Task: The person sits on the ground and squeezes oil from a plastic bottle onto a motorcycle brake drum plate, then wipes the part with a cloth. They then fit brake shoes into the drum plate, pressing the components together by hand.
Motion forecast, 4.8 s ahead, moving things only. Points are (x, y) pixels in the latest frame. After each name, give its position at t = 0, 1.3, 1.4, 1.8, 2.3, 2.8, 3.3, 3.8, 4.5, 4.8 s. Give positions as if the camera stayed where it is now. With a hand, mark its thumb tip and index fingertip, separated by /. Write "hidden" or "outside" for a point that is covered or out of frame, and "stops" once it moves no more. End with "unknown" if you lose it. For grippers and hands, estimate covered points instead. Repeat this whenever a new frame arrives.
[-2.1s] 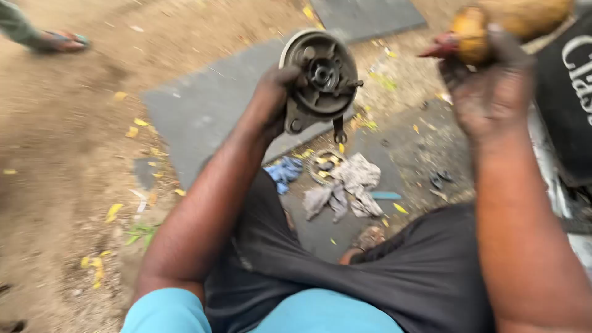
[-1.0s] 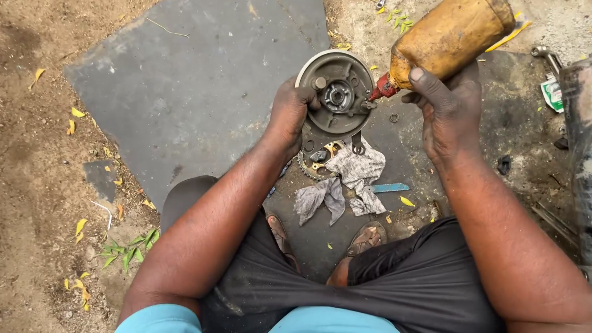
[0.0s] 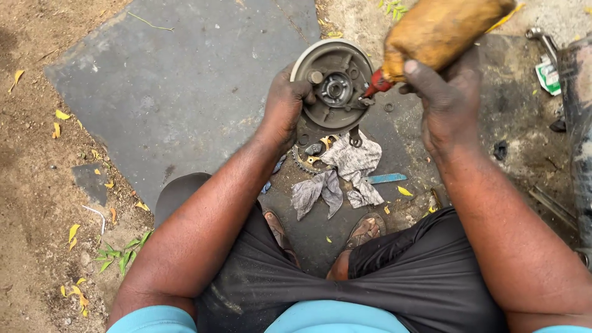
round metal brake plate with lever: (333, 87) (328, 87) (327, 85) (327, 86) (330, 89) (348, 114) (348, 113) (346, 103) (307, 66) (320, 49)
yellow oil bottle with red nozzle: (442, 32) (446, 37) (449, 38) (447, 39) (461, 36) (427, 41) (419, 47) (411, 68) (429, 131) (429, 131)
left hand: (310, 94)/(319, 69) (302, 85)/(303, 80) (301, 85)/(303, 79) (301, 85)/(304, 79) (309, 91)/(310, 71) (342, 118)/(347, 94) (345, 120)/(351, 92) (332, 104)/(332, 78) (286, 69)/(296, 52) (287, 48)/(304, 43)
right hand: (410, 69)/(433, 27) (403, 74)/(444, 35) (405, 75)/(448, 36) (398, 78)/(446, 38) (418, 66)/(450, 29) (411, 73)/(413, 41) (398, 83)/(409, 49) (409, 78)/(414, 71) (371, 60)/(355, 69) (349, 77)/(340, 96)

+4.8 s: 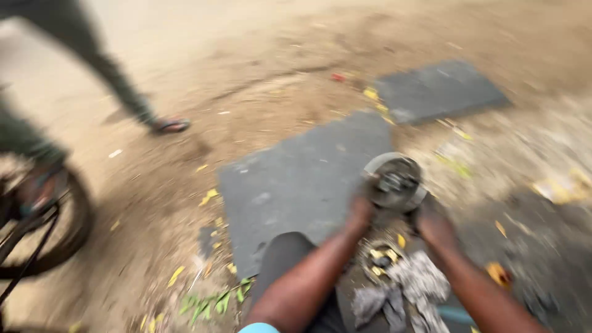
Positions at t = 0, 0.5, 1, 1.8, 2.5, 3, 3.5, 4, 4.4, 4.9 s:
round metal brake plate with lever: (394, 182) (397, 203) (393, 205) (395, 211) (411, 223) (394, 219) (393, 227) (393, 219) (388, 224) (389, 229)
left hand: (372, 177)/(384, 178) (385, 184)/(394, 200) (376, 184)/(388, 194) (384, 190)/(402, 208) (406, 204)/(418, 216) (389, 195)/(405, 216) (389, 200)/(407, 217) (388, 197)/(404, 215) (383, 197)/(397, 218) (389, 205)/(402, 217)
right hand: (413, 202)/(406, 216) (448, 210)/(428, 205) (395, 238)/(400, 243) (410, 250)/(415, 247) (416, 251)/(414, 238) (407, 258)/(411, 252) (398, 275)/(404, 262) (406, 290)/(405, 256) (406, 278)/(412, 248) (401, 257)/(411, 246)

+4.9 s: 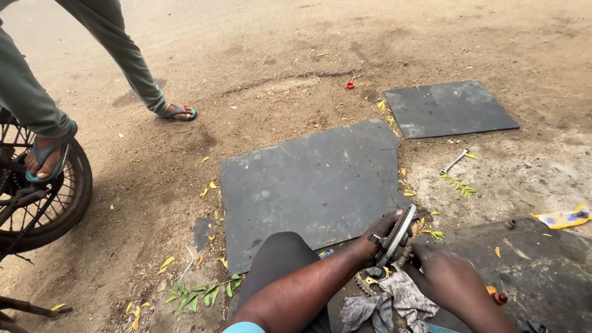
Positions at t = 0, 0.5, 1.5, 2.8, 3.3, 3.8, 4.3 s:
round metal brake plate with lever: (396, 237) (405, 234) (398, 235) (415, 220) (410, 222) (402, 225) (397, 216)
left hand: (397, 212)/(410, 226) (402, 210)/(420, 222) (398, 208)/(411, 229) (403, 199)/(417, 218) (403, 197)/(420, 217) (398, 200)/(410, 220) (384, 198)/(395, 206)
right hand: (406, 266)/(416, 255) (403, 290)/(414, 285) (401, 274)/(409, 264) (440, 258)/(436, 274) (420, 256)/(431, 228) (429, 257)/(435, 248) (439, 247)/(451, 239)

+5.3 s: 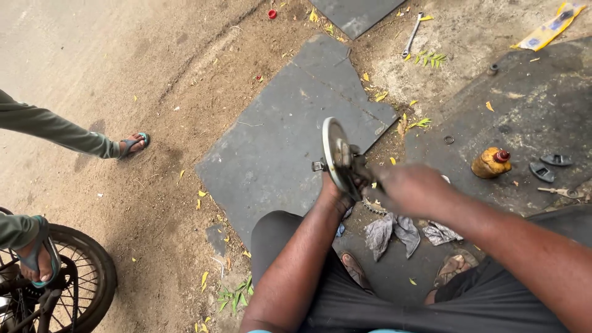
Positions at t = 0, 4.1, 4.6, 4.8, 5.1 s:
round metal brake plate with lever: (339, 159) (402, 148) (408, 151) (407, 149) (398, 143)
left hand: (344, 149)/(356, 151) (388, 130)/(402, 128) (391, 128)/(410, 137) (389, 127)/(409, 134) (385, 128)/(404, 136)

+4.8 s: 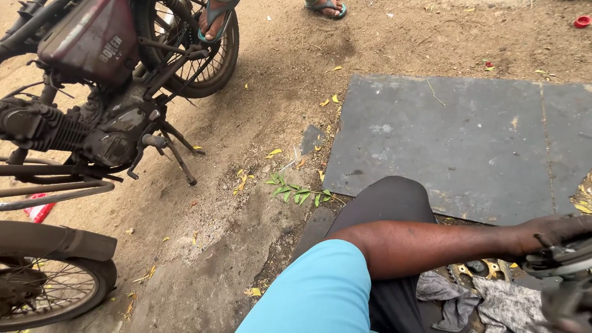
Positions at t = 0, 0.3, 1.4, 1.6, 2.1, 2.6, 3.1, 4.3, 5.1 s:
round metal brake plate with lever: (564, 261) (577, 252) (545, 240) (508, 217) (530, 223) (528, 219) (535, 223) (548, 242) (545, 236)
left hand: (582, 228)/(585, 253) (590, 228)/(589, 253) (558, 213)/(567, 232) (518, 216)/(513, 219) (538, 191)/(534, 211) (531, 186)/(536, 209) (545, 187)/(541, 210) (567, 214)/(567, 242) (556, 205)/(566, 234)

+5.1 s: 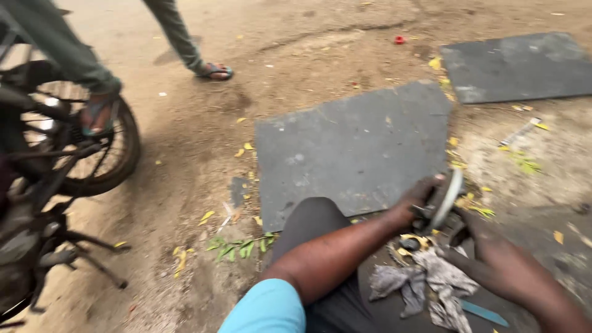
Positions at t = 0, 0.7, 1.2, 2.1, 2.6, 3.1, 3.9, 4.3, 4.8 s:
round metal brake plate with lever: (442, 201) (442, 201) (443, 197) (398, 165) (317, 117) (281, 134) (397, 162) (402, 163) (388, 158)
left hand: (438, 174)/(455, 193) (442, 172)/(464, 190) (439, 171)/(453, 191) (387, 150)/(392, 150) (296, 115)/(303, 111) (261, 142)/(276, 123) (380, 142)/(392, 152) (388, 149)/(395, 157) (373, 139)/(384, 147)
right hand: (447, 251)/(467, 213) (448, 257)/(465, 216) (452, 256)/(460, 242) (537, 216)/(576, 179) (549, 204)/outside (361, 308)/(365, 224) (495, 223)/(517, 206) (526, 210)/(570, 200) (502, 247)/(529, 213)

